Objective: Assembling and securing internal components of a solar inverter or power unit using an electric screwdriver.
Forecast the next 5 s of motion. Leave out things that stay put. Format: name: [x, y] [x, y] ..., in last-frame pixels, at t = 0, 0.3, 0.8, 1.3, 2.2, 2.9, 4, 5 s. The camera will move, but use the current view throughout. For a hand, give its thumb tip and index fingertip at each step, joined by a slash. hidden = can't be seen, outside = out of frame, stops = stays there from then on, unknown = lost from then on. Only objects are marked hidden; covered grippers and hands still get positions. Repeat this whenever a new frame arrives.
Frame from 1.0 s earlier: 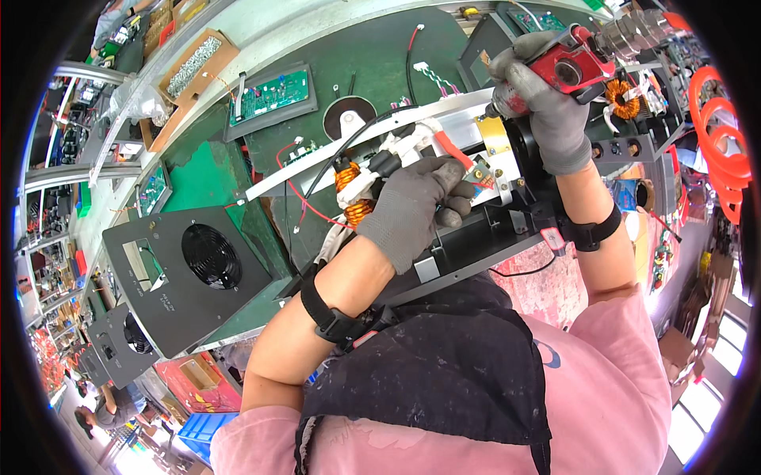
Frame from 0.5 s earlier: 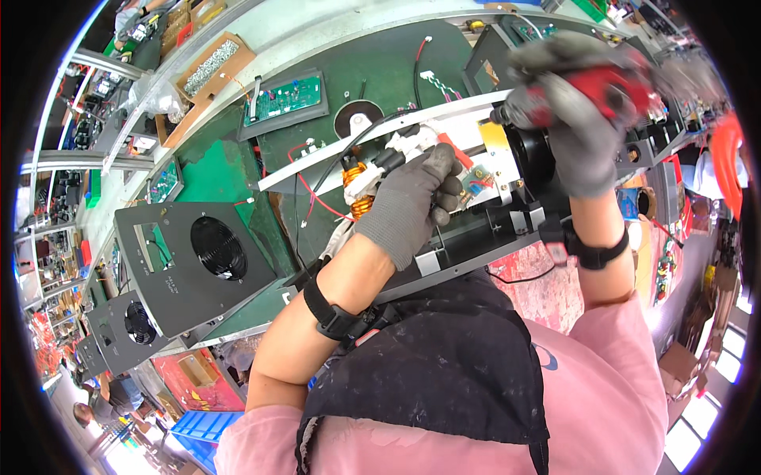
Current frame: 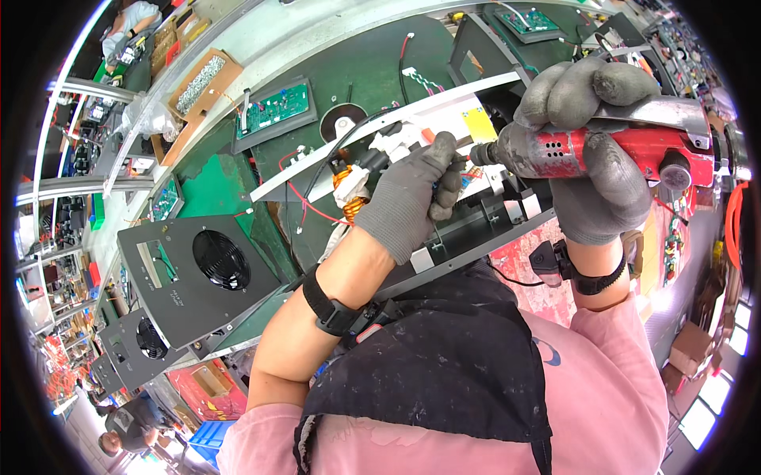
red power screwdriver: [606, 152] [610, 140] [584, 95] [572, 92] [558, 50] [548, 55] [564, 92] [558, 98]
left hand: [440, 136]/[456, 166] [421, 128]/[459, 179] [423, 141]/[441, 180] [439, 175]/[434, 181] [413, 150]/[441, 195] [412, 149]/[441, 193] [420, 167]/[433, 195] [401, 126]/[407, 130]
right hand: [604, 168]/[605, 65] [590, 144]/[589, 70] [541, 99]/[551, 63] [531, 100]/[544, 68] [529, 59]/[528, 23] [527, 60]/[526, 27] [544, 91]/[544, 51] [517, 107]/[523, 68]

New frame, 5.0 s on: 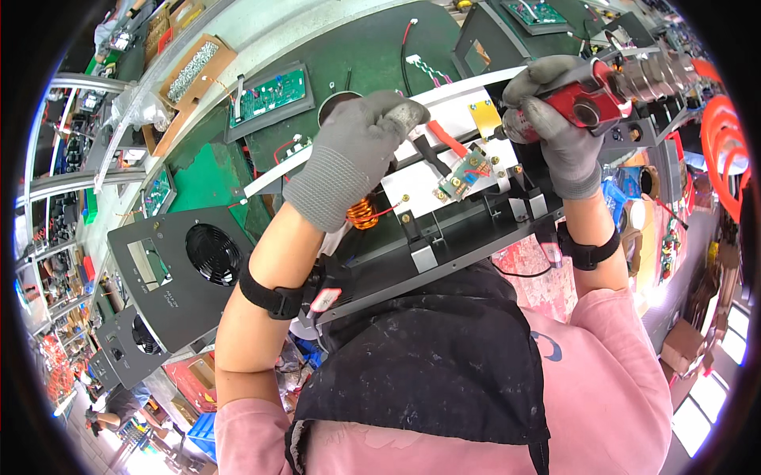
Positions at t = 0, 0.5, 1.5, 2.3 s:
red power screwdriver: [577, 101] [660, 273] [543, 312] [543, 312]
open inverter chassis with copper coils: [434, 190] [421, 199] [431, 193] [558, 121]
left hand: [409, 117]/[413, 121] [376, 159]/[347, 130] [379, 136]/[365, 109] [306, 190]/[309, 174]
right hand: [530, 104]/[537, 65] [661, 256]/[672, 233] [312, 314]/[298, 288] [548, 183]/[556, 168]

